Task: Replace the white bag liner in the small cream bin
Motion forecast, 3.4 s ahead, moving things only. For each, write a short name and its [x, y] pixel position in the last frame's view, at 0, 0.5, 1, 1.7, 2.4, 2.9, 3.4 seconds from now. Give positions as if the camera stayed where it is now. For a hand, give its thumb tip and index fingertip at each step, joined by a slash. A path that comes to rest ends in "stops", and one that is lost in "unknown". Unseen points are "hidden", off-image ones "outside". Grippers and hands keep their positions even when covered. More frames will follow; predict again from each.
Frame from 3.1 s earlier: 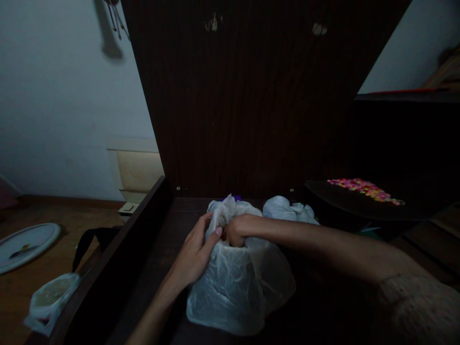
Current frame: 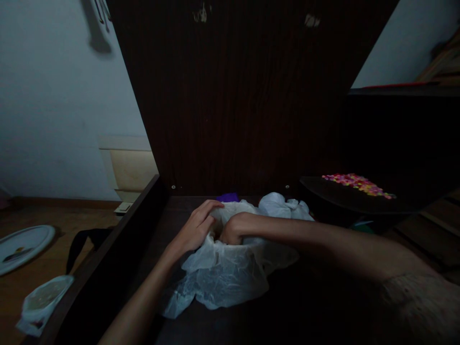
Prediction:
left hand: [212, 219]/[225, 209] [213, 219]/[223, 219] [216, 215]/[219, 218] [241, 219]/[242, 225] unknown

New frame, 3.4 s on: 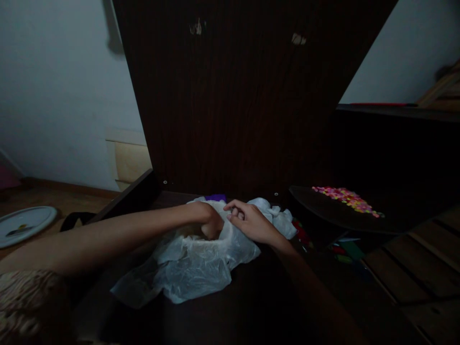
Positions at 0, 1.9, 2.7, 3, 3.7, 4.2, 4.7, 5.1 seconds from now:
knotted white plastic bag: [272, 215] [272, 215] [272, 215] [261, 214] [249, 209] [250, 209] [253, 208] [253, 201]
left hand: [233, 230]/[233, 226] [205, 205]/[209, 209] [209, 204]/[216, 199] [218, 207]/[226, 205] [217, 209]/[228, 207] [209, 205]/[214, 202] [196, 212]/[201, 208] [194, 212]/[200, 208]

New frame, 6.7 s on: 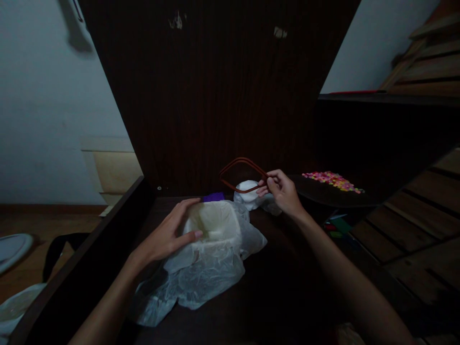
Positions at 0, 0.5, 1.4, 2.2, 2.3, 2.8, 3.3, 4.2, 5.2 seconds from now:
red-brown bin rim ring: [244, 175] [207, 212] [212, 215] [192, 225] [191, 227] [205, 222] [212, 222] stops
left hand: [202, 230]/[200, 201] [192, 244]/[183, 191] [199, 250]/[184, 192] [159, 255]/[184, 189] [151, 255]/[186, 190] [185, 213]/[190, 195] [203, 243]/[201, 198] [203, 247]/[202, 200] [205, 247]/[203, 202]
right hand: [265, 177]/[266, 179] [237, 228]/[227, 230] [241, 227]/[233, 221] [223, 247]/[217, 223] [227, 242]/[219, 222] [225, 242]/[227, 241] [224, 247]/[222, 237] [231, 239]/[223, 199] [231, 242]/[224, 200]

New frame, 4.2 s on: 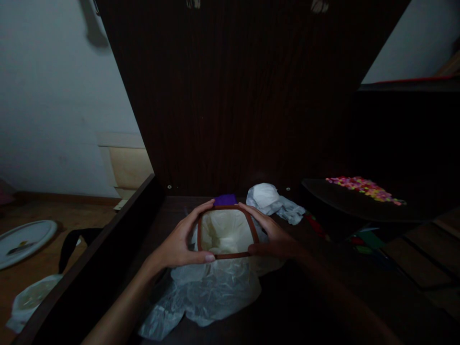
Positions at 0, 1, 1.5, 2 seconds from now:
translucent white bag liner: [218, 278] [217, 281] [219, 282] [221, 263]
left hand: [216, 261]/[215, 205] [217, 261]/[216, 208] [215, 269]/[205, 208] [172, 264]/[189, 251]
right hand: [246, 253]/[237, 205] [247, 257]/[238, 206] [253, 264]/[245, 203] [263, 236]/[251, 236]

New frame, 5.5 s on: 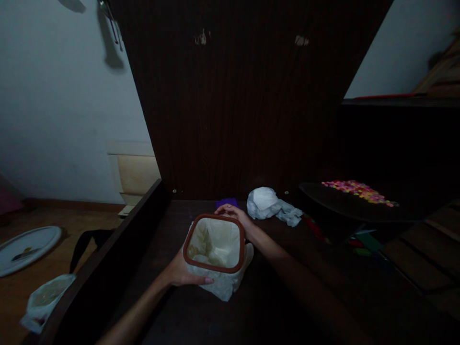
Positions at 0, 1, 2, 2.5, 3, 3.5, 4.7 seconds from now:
small cream bin: [216, 253] [215, 253] [215, 248] [192, 203] [191, 199] stops
translucent white bag liner: [221, 270] [218, 273] [217, 268] [196, 213] [195, 207] [193, 207] [198, 208]
red-brown bin rim ring: [214, 242] [215, 241] [215, 236] [191, 191] [190, 186] stops
left hand: [211, 286]/[212, 237] [211, 281]/[208, 249] [211, 274]/[206, 239] [197, 216]/[183, 191] [192, 207]/[183, 191] [190, 219]/[165, 191] [198, 198]/[196, 198]
right hand: [222, 209]/[219, 212] [233, 228]/[236, 224] [211, 204]/[208, 204] [228, 198]/[226, 203] [227, 203]/[226, 208] [224, 217]/[221, 212] [208, 196]/[209, 202]

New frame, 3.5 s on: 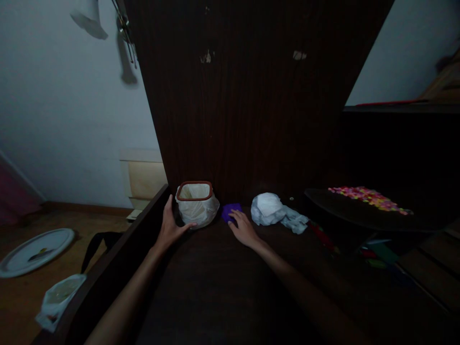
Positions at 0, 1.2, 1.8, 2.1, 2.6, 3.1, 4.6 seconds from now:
left hand: [195, 223]/[172, 196] [203, 203]/[201, 203] [205, 203]/[198, 204] [208, 205]/[201, 195] [193, 222]/[169, 208] [203, 227]/[201, 217] [232, 257]/[236, 240]
right hand: [228, 222]/[225, 217] [212, 201]/[213, 207] [219, 200]/[217, 198] [209, 201]/[210, 199] [223, 201]/[224, 201] [256, 226]/[254, 226] [246, 254]/[241, 239]

